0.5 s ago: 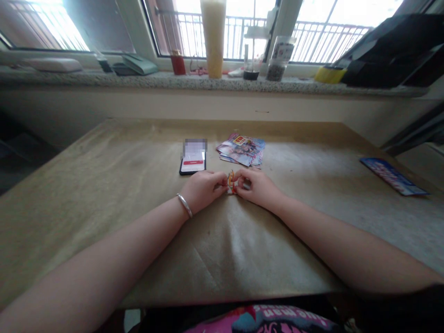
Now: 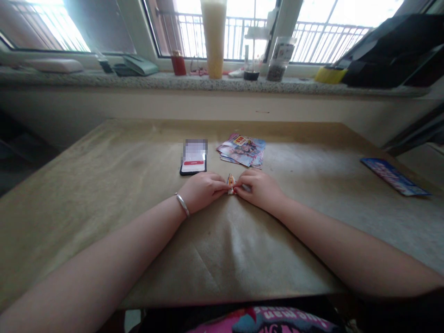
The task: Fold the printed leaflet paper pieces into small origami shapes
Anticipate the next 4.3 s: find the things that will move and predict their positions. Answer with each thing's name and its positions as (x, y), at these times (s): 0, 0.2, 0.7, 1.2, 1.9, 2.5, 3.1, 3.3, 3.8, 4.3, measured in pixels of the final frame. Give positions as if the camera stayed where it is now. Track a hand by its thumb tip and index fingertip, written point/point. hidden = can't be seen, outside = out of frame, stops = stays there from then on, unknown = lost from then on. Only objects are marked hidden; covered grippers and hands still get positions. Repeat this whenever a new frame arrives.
left hand: (228, 190)/(232, 191) (229, 191)/(232, 193) (231, 192)/(230, 194) (225, 195)/(233, 195) (221, 194)/(232, 195) (220, 192)/(230, 196) (224, 192)/(231, 188) (225, 190)/(230, 185) (225, 189)/(223, 191) (228, 188)/(221, 190)
right hand: (235, 189)/(236, 190) (236, 189)/(236, 189) (234, 190)/(237, 185) (236, 193)/(235, 194) (242, 194)/(237, 197) (243, 195)/(239, 195) (239, 191)/(239, 190) (243, 184)/(241, 186) (239, 194)/(241, 190) (239, 187)/(241, 190)

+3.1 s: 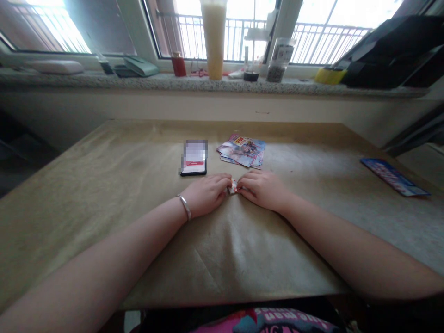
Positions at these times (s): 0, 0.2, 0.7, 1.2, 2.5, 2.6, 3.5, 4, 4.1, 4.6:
left hand: (225, 193)/(232, 188) (225, 191)/(230, 185) (225, 190)/(223, 191) (228, 188)/(222, 190) (227, 190)/(228, 191) (228, 191)/(228, 191) (228, 189)/(228, 191) (221, 187)/(227, 192) (221, 187)/(226, 192) (227, 188)/(229, 187)

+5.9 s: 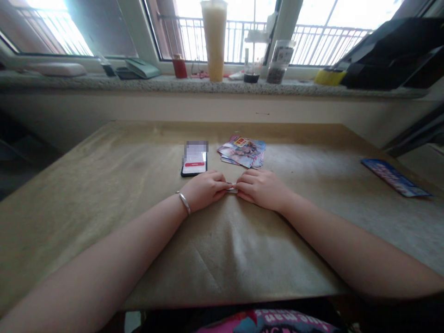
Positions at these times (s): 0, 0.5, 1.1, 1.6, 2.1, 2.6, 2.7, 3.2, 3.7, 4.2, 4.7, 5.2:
small red and white folded leaflet paper: (232, 189) (233, 187) (233, 187) (233, 185) (231, 183) (231, 178) (230, 178) (233, 176) (232, 177) (231, 183) (231, 189) (233, 194)
left hand: (227, 190)/(232, 189) (230, 191)/(229, 188) (232, 186)/(226, 189) (232, 182)/(227, 185) (230, 179)/(227, 182) (231, 184)/(228, 187) (230, 185)/(228, 187) (232, 186)/(228, 189) (227, 187)/(228, 189) (231, 182)/(230, 184) (231, 185)/(230, 189) (231, 190)/(231, 192)
right hand: (237, 195)/(237, 190) (240, 187)/(239, 188) (236, 186)/(237, 187) (237, 184)/(238, 188) (237, 186)/(236, 189) (235, 185)/(237, 188) (234, 187)/(238, 189) (235, 185)/(240, 190) (232, 188)/(239, 190) (233, 191)/(240, 193) (237, 186)/(237, 185) (237, 188)/(237, 186)

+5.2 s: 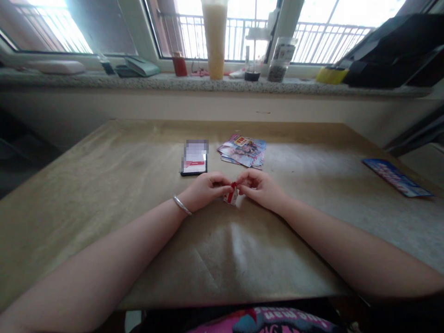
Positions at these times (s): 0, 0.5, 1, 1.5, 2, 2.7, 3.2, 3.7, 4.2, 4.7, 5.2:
small red and white folded leaflet paper: (232, 193) (234, 194) (233, 192) (235, 192) (233, 190) (229, 192) (229, 192) (228, 190) (229, 185) (227, 181) (226, 181)
left hand: (231, 190)/(231, 192) (234, 190)/(233, 193) (235, 188)/(233, 191) (240, 191)/(234, 191) (239, 189)/(233, 188) (241, 189)/(232, 192) (236, 188)/(229, 192) (236, 186)/(229, 191) stops

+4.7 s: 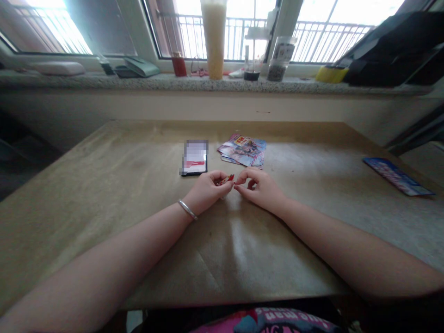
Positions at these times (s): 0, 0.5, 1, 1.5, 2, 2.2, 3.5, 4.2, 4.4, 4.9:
left hand: (237, 184)/(230, 187) (235, 184)/(231, 186) (237, 177)/(230, 185) (235, 183)/(234, 183) (231, 184)/(235, 185) (232, 182)/(235, 183) (238, 186)/(236, 176) (229, 175)/(229, 179) (227, 174)/(223, 178) (231, 174)/(226, 180)
right hand: (236, 186)/(239, 186) (235, 185)/(236, 187) (232, 187)/(234, 185) (236, 179)/(239, 183) (238, 181)/(239, 181) (242, 174)/(242, 180) (235, 177)/(236, 179) (236, 174)/(238, 177) (237, 173)/(244, 176) (237, 172)/(245, 176)

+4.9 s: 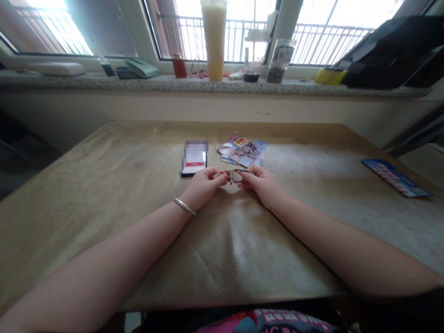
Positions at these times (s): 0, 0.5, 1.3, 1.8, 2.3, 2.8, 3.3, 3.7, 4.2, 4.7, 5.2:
small red and white folded leaflet paper: (234, 177) (232, 179) (233, 180) (233, 177) (235, 175) (235, 174) (234, 175) (234, 174) (236, 171) (235, 169) (234, 166)
left hand: (231, 175)/(226, 181) (233, 177)/(228, 181) (234, 178)/(228, 184) (231, 174)/(225, 181) (231, 173)/(224, 180) (230, 172)/(224, 178) (230, 172)/(226, 179) (229, 170)/(225, 177) (229, 169)/(219, 180) (225, 167)/(216, 179) (223, 172)/(225, 175)
right hand: (237, 173)/(244, 177) (233, 177)/(237, 184) (231, 180)/(235, 184) (236, 176)/(238, 179) (239, 175)/(241, 177) (238, 175)/(239, 173) (237, 174)/(236, 175) (236, 170)/(234, 176) (239, 167)/(237, 169) (243, 163)/(245, 170) (244, 167)/(251, 165)

